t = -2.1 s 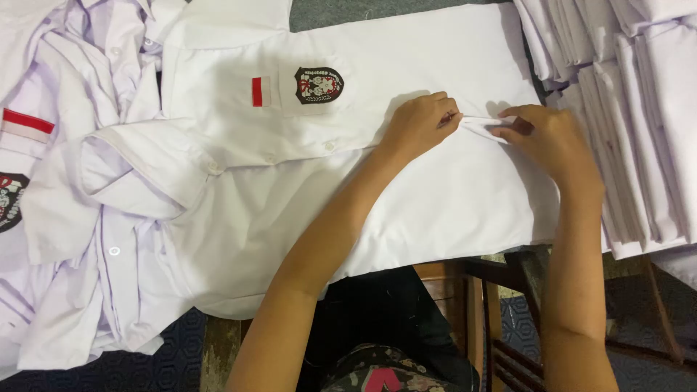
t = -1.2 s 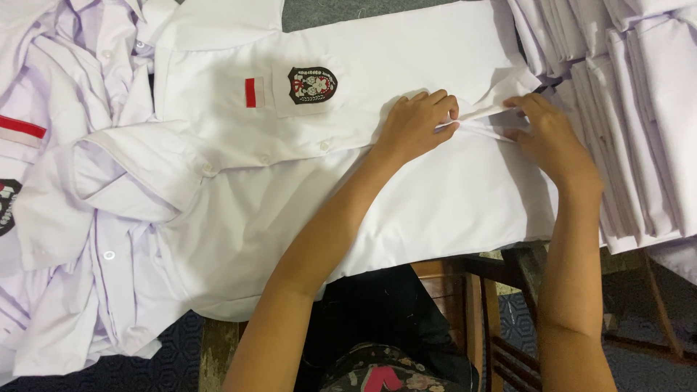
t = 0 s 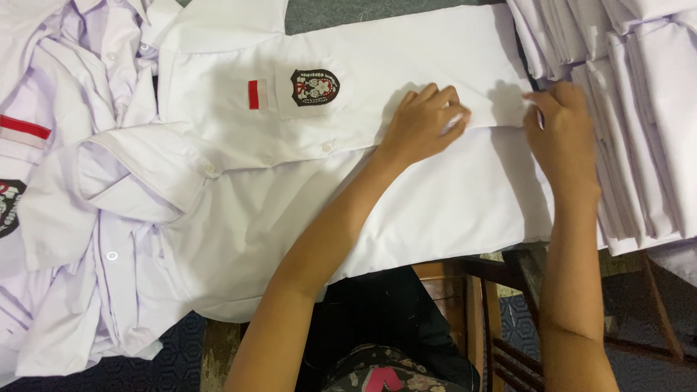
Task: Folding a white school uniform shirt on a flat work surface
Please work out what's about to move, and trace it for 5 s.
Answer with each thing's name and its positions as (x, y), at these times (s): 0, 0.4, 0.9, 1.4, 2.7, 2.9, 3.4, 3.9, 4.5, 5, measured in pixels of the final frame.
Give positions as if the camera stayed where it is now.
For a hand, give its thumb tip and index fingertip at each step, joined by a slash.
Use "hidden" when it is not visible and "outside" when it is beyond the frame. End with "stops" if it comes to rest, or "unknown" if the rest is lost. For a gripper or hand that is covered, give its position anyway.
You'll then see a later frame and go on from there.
left hand: (463, 120)/(463, 119) (446, 120)/(446, 86) (452, 119)/(437, 83) (448, 115)/(439, 79) (279, 87)/(270, 57) (274, 85)/(268, 56) (270, 84)/(266, 57) (215, 72)/(207, 49) (226, 74)/(206, 46) (225, 76)/(206, 48)
right hand: (536, 108)/(526, 94) (487, 90)/(489, 66) (417, 73)/(409, 53) (474, 36)/(477, 14) (275, 85)/(270, 64) (317, 66)/(310, 46) (477, 27)/(487, 7) (239, 128)/(231, 104) (378, 101)/(380, 69) (492, 70)/(490, 52)

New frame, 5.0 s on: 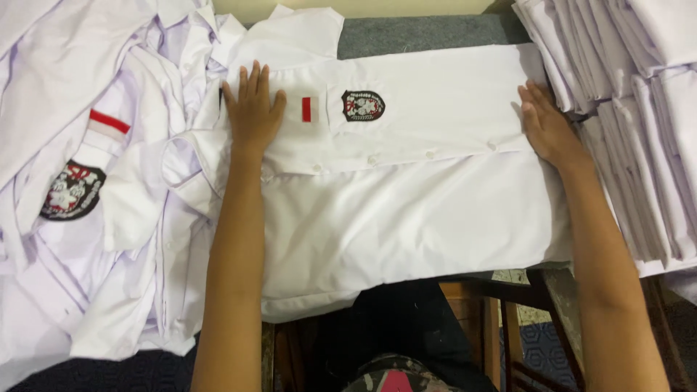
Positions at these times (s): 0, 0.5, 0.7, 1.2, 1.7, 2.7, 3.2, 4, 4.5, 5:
white short-sleeved school uniform shirt: (379, 166) (375, 166) (376, 166) (379, 166) (380, 167) (386, 170) (378, 212) (340, 263) (377, 309) (384, 310)
left hand: (280, 92)/(265, 67) (342, 202)/(345, 167) (300, 210)/(311, 182) (307, 212)/(305, 179) (276, 225)/(280, 202) (246, 273)/(227, 272) (195, 262)/(199, 257) (176, 242)/(165, 240) (272, 187)/(253, 193) (256, 226)/(243, 229)
right hand: (526, 103)/(522, 88) (346, 230)/(335, 197) (374, 227)/(361, 194) (494, 204)/(485, 177) (577, 193)/(582, 167) (625, 145)/(621, 158) (645, 254)/(649, 254) (442, 175)/(458, 184) (518, 270)/(519, 263) (490, 158)/(503, 161)

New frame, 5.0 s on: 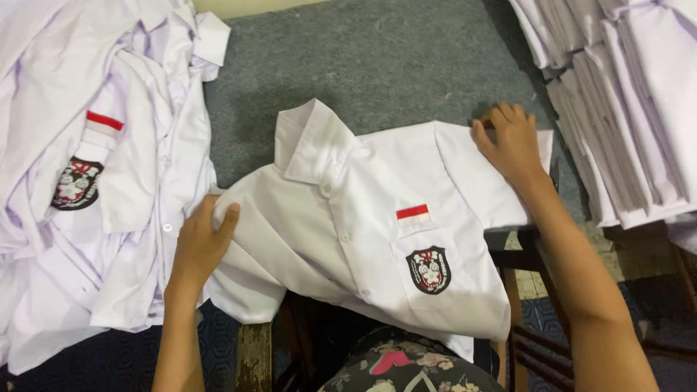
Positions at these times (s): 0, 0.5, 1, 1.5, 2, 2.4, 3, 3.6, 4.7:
white short-sleeved school uniform shirt: (370, 278) (378, 264) (374, 272) (369, 252) (372, 247) (367, 240) (369, 232) (366, 227) (363, 225)
left hand: (241, 203)/(232, 209) (238, 163)/(227, 168) (166, 202)/(164, 198) (246, 133)/(240, 129) (335, 101)/(338, 104) (373, 117)/(376, 110) (385, 118)/(369, 101) (366, 89)/(361, 75) (349, 81)/(356, 76)
right hand: (472, 126)/(485, 128) (485, 90)/(504, 101) (610, 130)/(608, 151) (525, 114)/(537, 115) (375, 81)/(387, 100) (362, 77)/(375, 86) (370, 97)/(374, 88) (377, 82)/(367, 80) (379, 92)/(378, 109)

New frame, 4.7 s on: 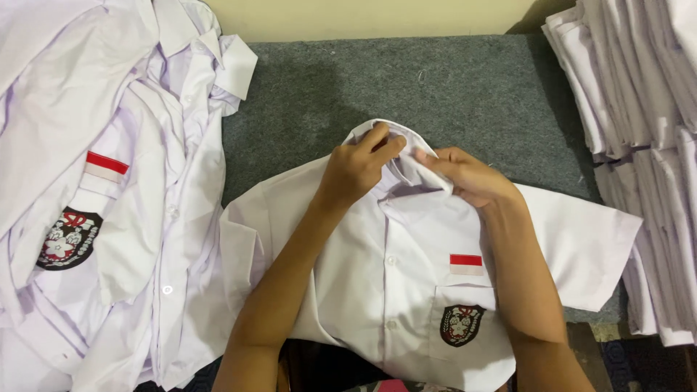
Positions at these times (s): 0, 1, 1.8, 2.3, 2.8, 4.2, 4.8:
left hand: (395, 146)/(403, 141) (391, 144)/(369, 147) (371, 153)/(373, 166) (377, 127)/(387, 139) (371, 134)/(377, 139) (353, 127)/(354, 139) (333, 174)/(312, 166)
right hand: (423, 155)/(419, 172) (418, 140)/(414, 165) (442, 131)/(440, 149) (443, 122)/(438, 155) (411, 154)/(407, 146) (398, 189)/(404, 170) (502, 146)/(504, 151)

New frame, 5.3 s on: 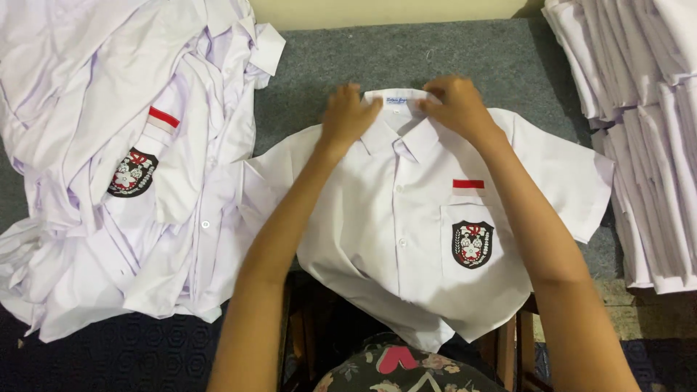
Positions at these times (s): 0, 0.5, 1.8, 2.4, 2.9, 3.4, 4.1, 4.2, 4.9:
white short-sleeved school uniform shirt: (402, 242) (404, 239) (406, 241) (406, 241) (403, 241) (405, 238) (404, 236) (404, 236) (415, 204)
left hand: (374, 99)/(359, 90) (362, 101)/(367, 98) (374, 99)/(372, 93) (391, 124)/(375, 96) (365, 128)/(356, 102) (385, 142)/(369, 109) (362, 126)/(355, 103) (356, 123)/(355, 104) (318, 92)/(311, 84)
right hand: (428, 100)/(428, 93) (430, 81)/(427, 86) (426, 92)/(429, 88) (407, 116)/(420, 92) (462, 104)/(460, 98) (429, 129)/(440, 111) (454, 112)/(458, 109) (465, 104)/(464, 109) unknown

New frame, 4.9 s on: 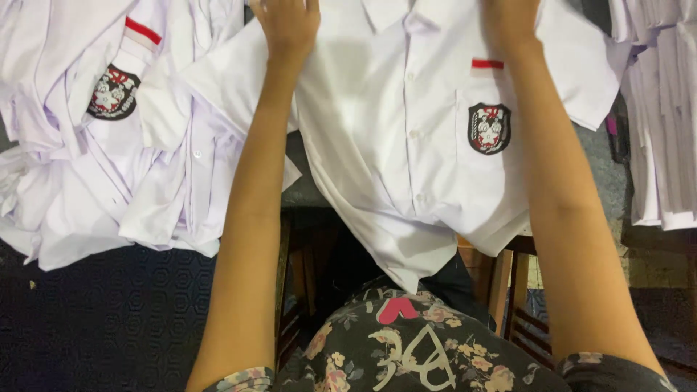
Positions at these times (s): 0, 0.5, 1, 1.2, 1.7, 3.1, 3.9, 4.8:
white short-sleeved school uniform shirt: (414, 136) (415, 146) (411, 153) (411, 153) (411, 156) stops
left hand: (310, 3)/outside (384, 15)/outside (355, 7)/outside (337, 3)/(338, 13) (374, 47)/(359, 7) (369, 62)/(367, 10) (371, 58)/(371, 12) (376, 48)/(370, 13)

